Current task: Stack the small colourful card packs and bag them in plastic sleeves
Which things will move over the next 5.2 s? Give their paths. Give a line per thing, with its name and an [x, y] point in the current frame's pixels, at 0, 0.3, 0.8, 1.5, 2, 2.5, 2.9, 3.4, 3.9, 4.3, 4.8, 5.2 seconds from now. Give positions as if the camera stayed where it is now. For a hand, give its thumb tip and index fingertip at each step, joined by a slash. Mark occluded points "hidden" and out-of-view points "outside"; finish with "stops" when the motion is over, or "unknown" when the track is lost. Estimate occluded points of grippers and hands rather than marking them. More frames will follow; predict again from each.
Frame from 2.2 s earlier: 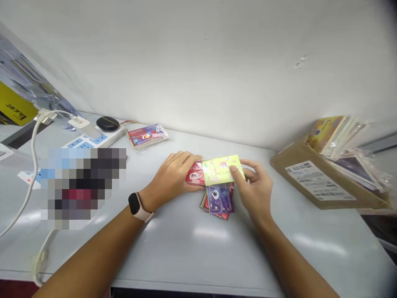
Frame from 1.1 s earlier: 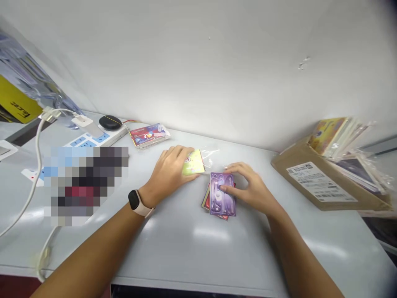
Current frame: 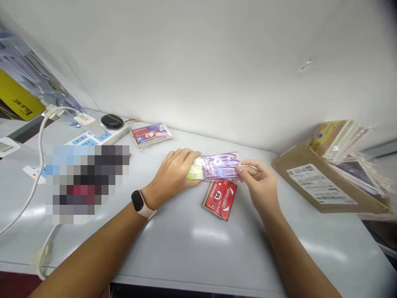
purple card pack: [221, 166] [203, 170] [196, 164] [196, 165] [196, 166] hidden hidden hidden hidden hidden hidden hidden
red and white card pack: [220, 198] [220, 198] [219, 197] [241, 179] [228, 168] [203, 171] [196, 167] stops
red and blue card pack: hidden hidden hidden [218, 198] [218, 198] [218, 198] [218, 198] [218, 197] [218, 197] [220, 193] [246, 158] [226, 164]
right hand: [235, 166]/[238, 167] [223, 176]/[215, 172] [224, 182]/[229, 179] [252, 168]/[254, 171] [238, 167]/[241, 170] [221, 176]/[214, 170] [230, 173]/[230, 172] [219, 188]/[219, 179] [219, 192]/[221, 179] [220, 191]/[226, 178] [259, 162]/[263, 164] [240, 165]/[246, 169]

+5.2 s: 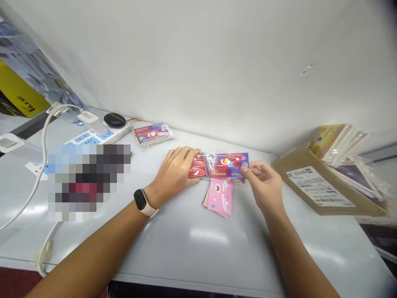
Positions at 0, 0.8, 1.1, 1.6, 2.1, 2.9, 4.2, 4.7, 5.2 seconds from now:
red and blue card pack: [228, 165] [200, 168] [198, 164] [197, 164] [197, 165] [197, 167] hidden hidden hidden
pink card pack: [220, 196] [220, 196] [220, 196] [220, 195] [228, 187] [228, 165] [201, 165] stops
pink card pack: hidden hidden hidden hidden [218, 195] [218, 195] [222, 192] [228, 195] [239, 165]
right hand: [241, 166]/[248, 170] [228, 176]/[223, 171] [224, 181]/[225, 176] [220, 191]/[224, 181] [230, 179]/[237, 176] [241, 166]/[244, 168] [221, 186]/[228, 178] [237, 183]/[237, 179] [256, 162]/[260, 162]

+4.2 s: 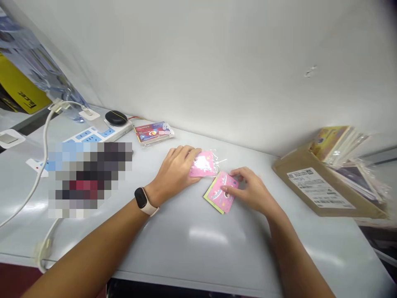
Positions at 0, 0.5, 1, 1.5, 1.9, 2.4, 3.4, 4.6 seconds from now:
pink card pack: [223, 192] [229, 195] [241, 165] [237, 166] [234, 167] [212, 168] [199, 165] [198, 166]
lime green card pack: [212, 199] [212, 199] [212, 199] [212, 199] [212, 199] [212, 199] [220, 192] [220, 196]
right hand: [222, 186]/[229, 178] [238, 183]/[238, 179] [258, 162]/[261, 162] [253, 162]/[256, 163] [251, 163]/[254, 163] [235, 171]/[229, 167] [221, 188]/[227, 181] [224, 187]/[230, 181]

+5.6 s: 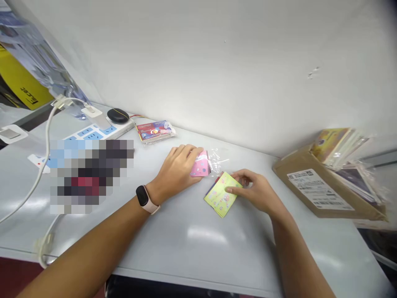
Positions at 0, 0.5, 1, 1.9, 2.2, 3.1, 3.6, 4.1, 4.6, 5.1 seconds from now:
lime green card pack: [223, 194] [228, 192] [247, 164] [208, 169] [202, 169] [198, 163] [198, 163] [200, 167] [198, 174] hidden
yellow card pack: hidden [215, 192] [215, 192] [215, 192] [215, 192] [220, 194] [230, 191] [235, 167] [220, 171] [204, 170]
left hand: [197, 171]/[204, 153] [198, 171]/[204, 153] [199, 173]/[204, 154] [202, 175]/[206, 157] [203, 174]/[207, 158] [200, 169]/[201, 151] [199, 169]/[201, 151] [199, 172]/[203, 153] [204, 177]/[208, 157] [204, 176]/[208, 158]
right hand: [225, 188]/[231, 181] [231, 184]/[239, 181] [259, 165]/[264, 168] [223, 178]/[216, 164] [218, 181]/[210, 171] [218, 194]/[219, 176] [235, 178]/[234, 179] [247, 164]/[247, 166] [233, 169]/[238, 163] [223, 179]/[217, 170]

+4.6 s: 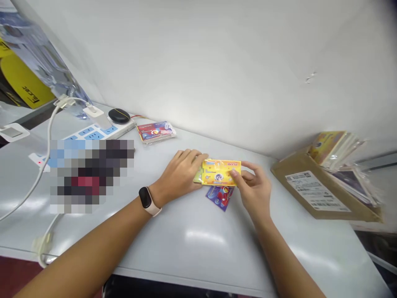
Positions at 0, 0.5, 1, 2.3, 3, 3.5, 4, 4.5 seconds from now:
yellow card pack: [221, 172] [205, 171] [201, 166] [201, 167] [201, 169] [199, 173] hidden hidden
red and blue card pack: [220, 195] [220, 195] [221, 193] [233, 167] [229, 167] [222, 170] [206, 173] [205, 171]
left hand: [204, 178]/[208, 158] [204, 177]/[208, 159] [198, 172]/[203, 154] [198, 173]/[205, 154] [199, 175]/[206, 155] [202, 176]/[207, 158] [209, 177]/[209, 160] [208, 176]/[210, 158]
right hand: [233, 170]/[237, 164] [223, 180]/[217, 171] [220, 194]/[221, 178] [245, 165]/[244, 165] [241, 166]/[243, 161] [235, 171]/[236, 159] [214, 182]/[209, 168] [218, 182]/[213, 171]

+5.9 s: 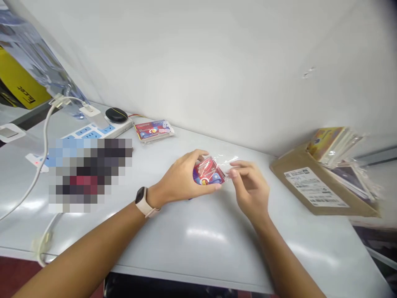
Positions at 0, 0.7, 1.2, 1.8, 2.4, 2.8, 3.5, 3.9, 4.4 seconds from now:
clear plastic sleeve of card packs: [208, 171] [209, 186] [208, 186] [211, 189] [211, 191] [213, 190] [214, 190] [212, 190] [208, 188]
red and blue card pack: [208, 172] [208, 188] [208, 188] [211, 191] [211, 192] [213, 191] [214, 192] [212, 192] [208, 189]
left hand: [219, 185]/[211, 156] [218, 172]/[209, 168] [218, 173]/[216, 168] [215, 167]/[213, 165] [214, 166]/[212, 167] [216, 168]/[215, 166] [216, 170]/[215, 171] [211, 169]/[214, 173] [204, 169]/[208, 173]
right hand: [233, 172]/[229, 178] [227, 171]/[221, 169] [226, 172]/[224, 173] [227, 169]/[222, 169] [228, 168]/[222, 170] [231, 169]/[227, 168] [235, 172]/[232, 170] [232, 173]/[229, 171] [229, 174]/[227, 175]

